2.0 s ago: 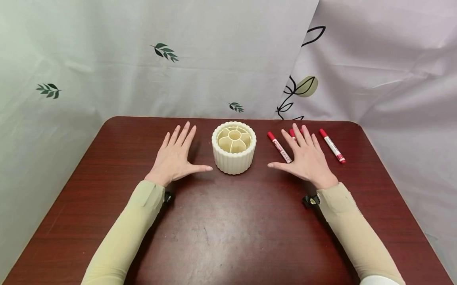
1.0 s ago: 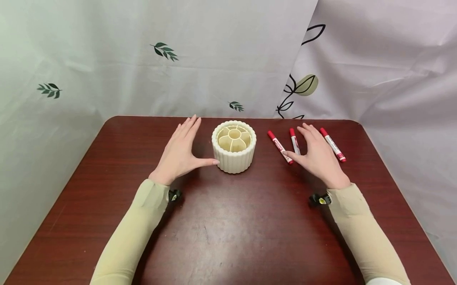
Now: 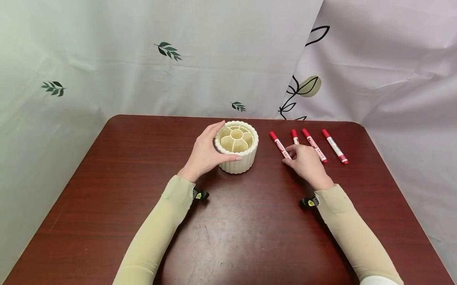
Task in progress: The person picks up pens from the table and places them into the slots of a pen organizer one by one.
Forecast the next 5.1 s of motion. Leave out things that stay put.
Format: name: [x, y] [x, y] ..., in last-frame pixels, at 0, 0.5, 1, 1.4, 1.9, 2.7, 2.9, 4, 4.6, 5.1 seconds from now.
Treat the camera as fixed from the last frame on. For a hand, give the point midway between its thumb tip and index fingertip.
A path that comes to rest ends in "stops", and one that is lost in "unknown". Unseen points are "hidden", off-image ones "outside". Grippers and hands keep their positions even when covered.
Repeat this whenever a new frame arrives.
red and white marker: [281, 147] [284, 143] [293, 127] [296, 124] [296, 110] [283, 114] [277, 119] [252, 135] [253, 138] [251, 130]
right hand: [284, 156] [288, 150] [299, 133] [306, 124] [308, 109] [294, 103] [286, 107] [251, 124] [252, 128] [273, 129]

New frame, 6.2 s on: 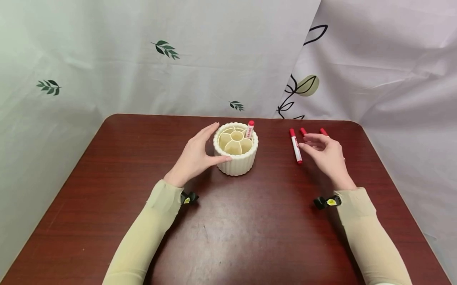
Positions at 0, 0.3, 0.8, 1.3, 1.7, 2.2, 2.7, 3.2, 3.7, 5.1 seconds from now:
red and white marker: [296, 146] [296, 146] [296, 146] [293, 145] [292, 145] [293, 143] [295, 135] [291, 135] [292, 132] [275, 118]
right hand: [301, 140] [301, 143] [299, 148] [295, 152] [295, 153] [298, 150] [302, 141] [301, 136] [304, 129] [282, 108]

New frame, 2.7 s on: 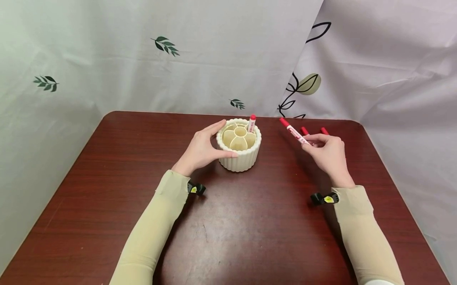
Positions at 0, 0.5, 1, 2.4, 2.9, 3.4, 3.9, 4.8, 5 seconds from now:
red and white marker: [297, 135] [293, 134] [294, 131] [277, 118] [261, 131] [255, 137] [254, 138] [253, 140] [255, 136]
right hand: [303, 140] [302, 136] [305, 129] [284, 107] [263, 122] [253, 131] [252, 134] [255, 131] [262, 130]

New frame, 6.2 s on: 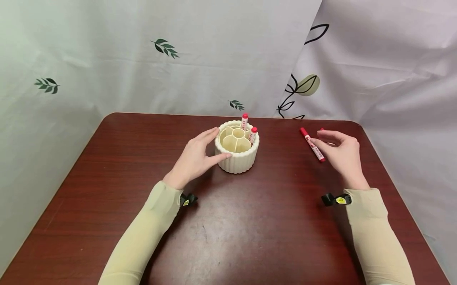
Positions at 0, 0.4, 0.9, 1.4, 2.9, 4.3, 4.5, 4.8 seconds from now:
red and white marker: [312, 145] [312, 145] [312, 145] [313, 145] [311, 141] [305, 137] stops
right hand: [314, 136] [319, 140] [319, 147] [319, 150] [321, 141] [316, 134] stops

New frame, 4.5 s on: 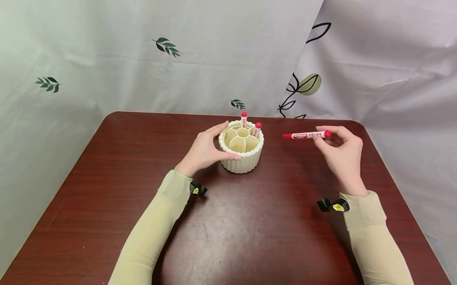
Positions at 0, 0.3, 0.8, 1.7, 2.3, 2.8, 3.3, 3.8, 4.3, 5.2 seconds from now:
red and white marker: [306, 135] [305, 135] [302, 134] [274, 135] [259, 140] [260, 132] stops
right hand: [318, 132] [317, 130] [312, 128] [279, 126] [256, 135] [272, 135] [309, 135] [332, 133] [343, 138] [341, 153]

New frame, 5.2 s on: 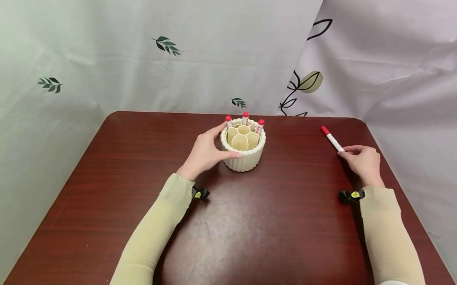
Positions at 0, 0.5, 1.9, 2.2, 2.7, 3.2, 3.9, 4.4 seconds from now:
red and white marker: [334, 142] [335, 135] [326, 114] [320, 113] [303, 117] [280, 126] [261, 136] [258, 139]
right hand: [342, 151] [347, 137] [342, 109] [335, 107] [313, 110] [288, 119] [263, 129] [255, 137]

